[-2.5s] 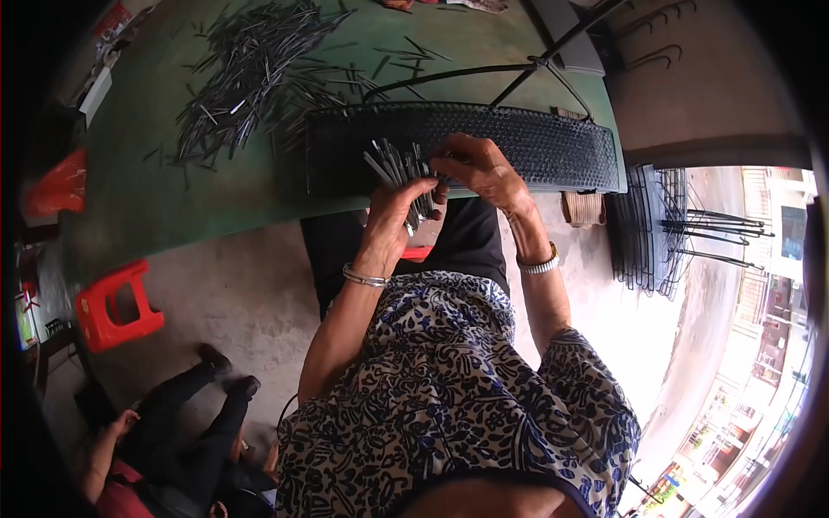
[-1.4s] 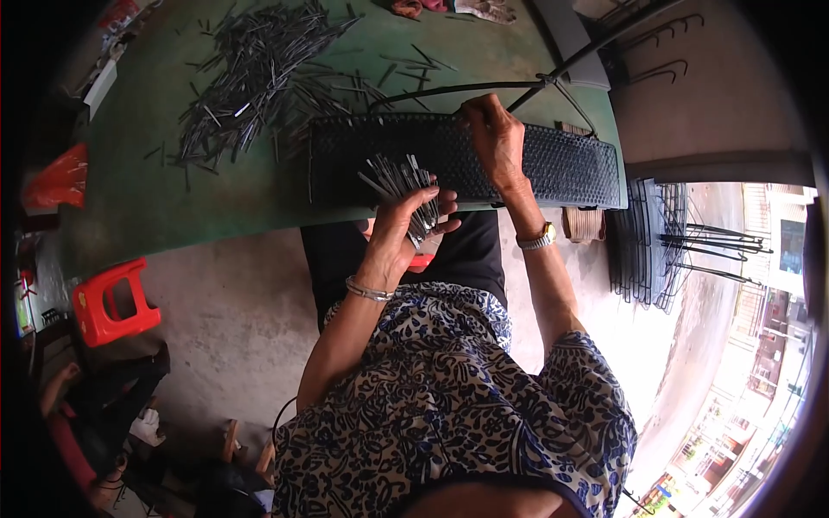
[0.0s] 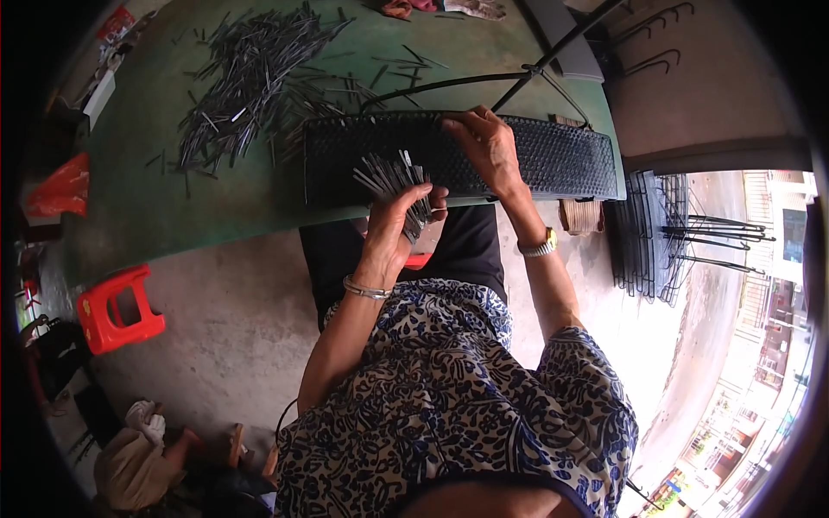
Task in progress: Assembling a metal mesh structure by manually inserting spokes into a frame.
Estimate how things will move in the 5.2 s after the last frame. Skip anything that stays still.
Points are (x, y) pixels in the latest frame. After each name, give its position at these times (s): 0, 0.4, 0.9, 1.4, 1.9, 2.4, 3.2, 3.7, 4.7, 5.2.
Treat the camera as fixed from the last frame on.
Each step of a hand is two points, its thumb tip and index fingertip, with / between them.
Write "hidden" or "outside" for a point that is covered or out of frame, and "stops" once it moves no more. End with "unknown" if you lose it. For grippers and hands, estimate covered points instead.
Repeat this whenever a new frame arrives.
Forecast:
bundle of thin metal strips: (402, 189) (409, 186) (412, 183) (407, 183) (416, 177) (419, 178) (427, 176) (423, 175) (427, 176) (434, 169)
left hand: (426, 184)/(432, 183) (436, 185)/(443, 183) (437, 177)/(440, 177) (434, 177)/(439, 179) (443, 172)/(446, 174) (447, 174)/(449, 174) (453, 170)/(454, 172) (449, 175)/(450, 173) (454, 175)/(454, 173) (460, 169)/(462, 167)
right hand: (449, 129)/(451, 116) (446, 174)/(444, 170) (464, 108)/(469, 107) (443, 172)/(441, 170) (488, 113)/(488, 110) (458, 116)/(459, 112) (482, 110)/(485, 104) (462, 156)/(463, 154) (474, 135)/(474, 130) (502, 117)/(502, 115)

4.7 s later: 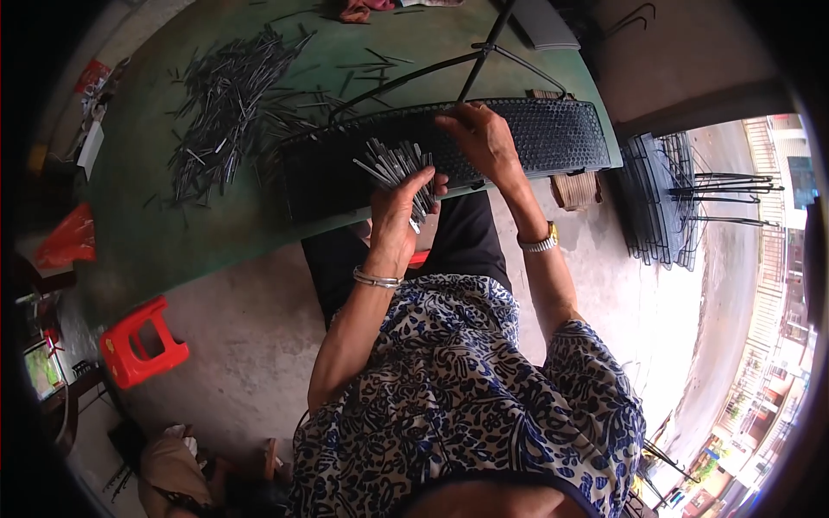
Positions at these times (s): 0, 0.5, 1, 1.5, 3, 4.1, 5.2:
bundle of thin metal strips: (403, 175) (409, 168) (411, 171) (411, 172) (414, 171) (416, 173) (421, 181)
left hand: (430, 170)/(430, 168) (435, 163)/(437, 161) (438, 166)/(439, 164) (439, 167)/(440, 166) (441, 164)/(444, 163) (444, 169)/(444, 164) (448, 175)/(451, 175)
right hand: (446, 125)/(446, 120) (472, 102)/(472, 100) (458, 105)/(457, 100) (462, 113)/(460, 99) (475, 95)/(476, 90) (450, 151)/(446, 147) (479, 98)/(471, 90)

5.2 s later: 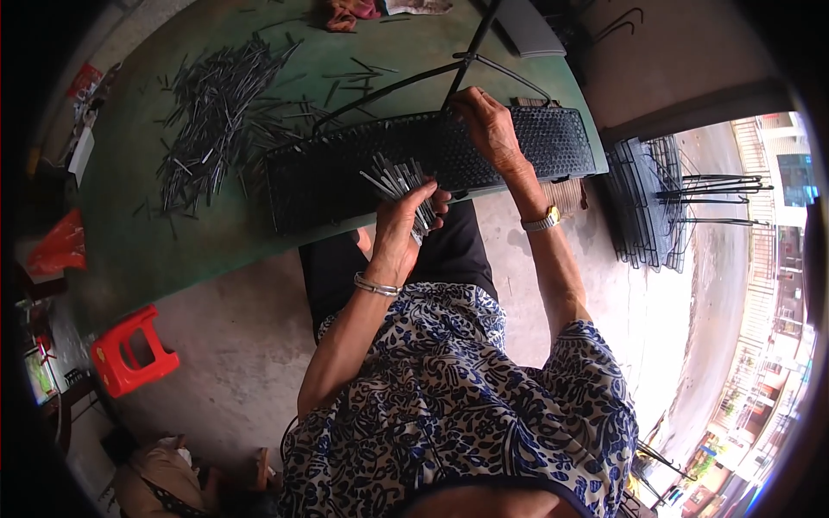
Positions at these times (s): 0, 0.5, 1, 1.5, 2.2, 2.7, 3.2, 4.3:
bundle of thin metal strips: (405, 190) (404, 189) (405, 189) (406, 186) (413, 183) (408, 183) (411, 182) (420, 179)
left hand: (432, 185)/(435, 184) (432, 186)/(431, 183) (431, 184)/(431, 182) (432, 175)/(435, 177) (437, 178)/(439, 182) (437, 178)/(437, 178) (443, 176)/(442, 181) (450, 176)/(452, 175)
right hand: (464, 107)/(456, 99) (465, 110)/(456, 101) (456, 122)/(456, 113) (485, 119)/(486, 115) (466, 118)/(467, 110) (468, 141)/(466, 136) (472, 114)/(476, 107) (482, 111)/(483, 107)

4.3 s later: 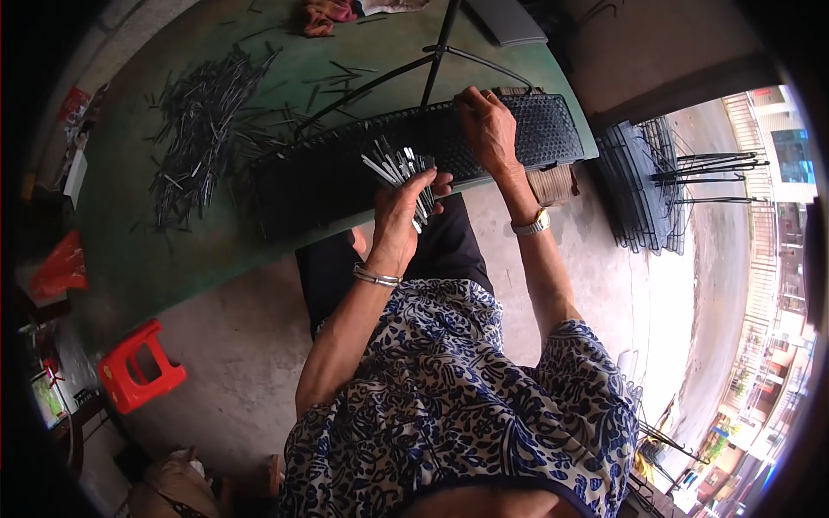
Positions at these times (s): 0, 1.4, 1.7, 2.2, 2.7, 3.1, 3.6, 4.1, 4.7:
bundle of thin metal strips: (403, 176) (413, 171) (411, 170) (419, 170) (420, 172) (415, 169) (428, 163) stops
left hand: (432, 172)/(435, 170) (445, 167)/(444, 172) (443, 169)/(443, 170) (449, 164)/(450, 166) (451, 167)/(451, 169) (450, 166)/(450, 166) (455, 161)/(456, 160) stops
right hand: (462, 103)/(464, 99) (464, 105)/(472, 103) (448, 150)/(447, 150) (493, 93)/(492, 90) (476, 100)/(477, 96) (466, 139)/(465, 136) (499, 93)/(498, 91) (492, 99)/(493, 94) (470, 133)/(470, 132)

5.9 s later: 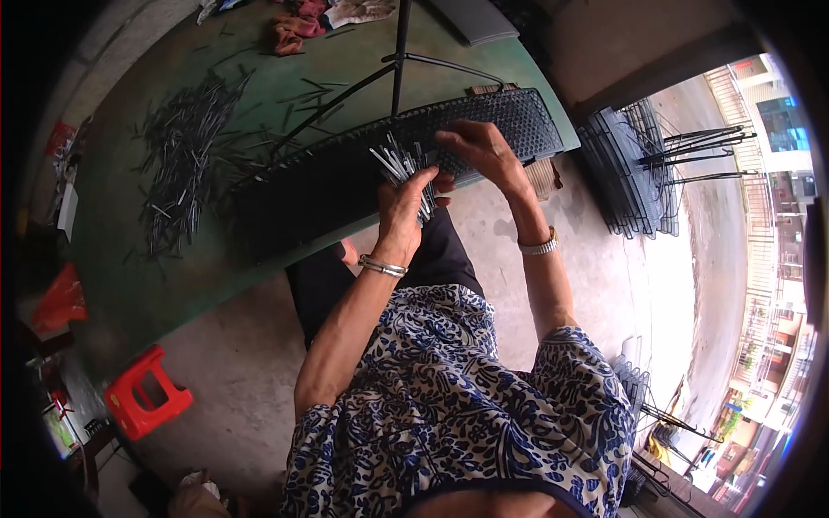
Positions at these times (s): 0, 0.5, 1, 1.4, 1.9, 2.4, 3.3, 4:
right hand: (449, 136)/(450, 135) (485, 92)/(486, 90) (474, 102)/(472, 93) (467, 104)/(462, 97) (445, 149)/(443, 151) (454, 154)/(452, 157) (454, 154)/(450, 154) (484, 131)/(480, 128)

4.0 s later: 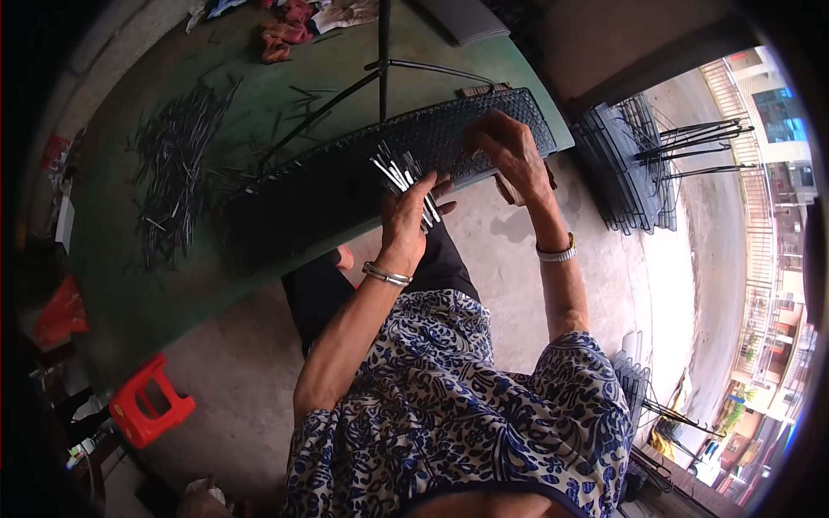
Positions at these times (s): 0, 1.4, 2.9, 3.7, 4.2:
bundle of thin metal strips: (405, 183) (420, 186) (422, 176) (445, 184) (457, 181)
left hand: (437, 173)/(434, 166) (445, 178)/(446, 189) (447, 175)/(452, 182) (469, 189)/(470, 198) (475, 189)/(478, 202)
right hand: (474, 135)/(470, 132) (474, 99)/(474, 92) (473, 95)/(477, 93) (468, 99)/(474, 98) (535, 105)/(541, 108)

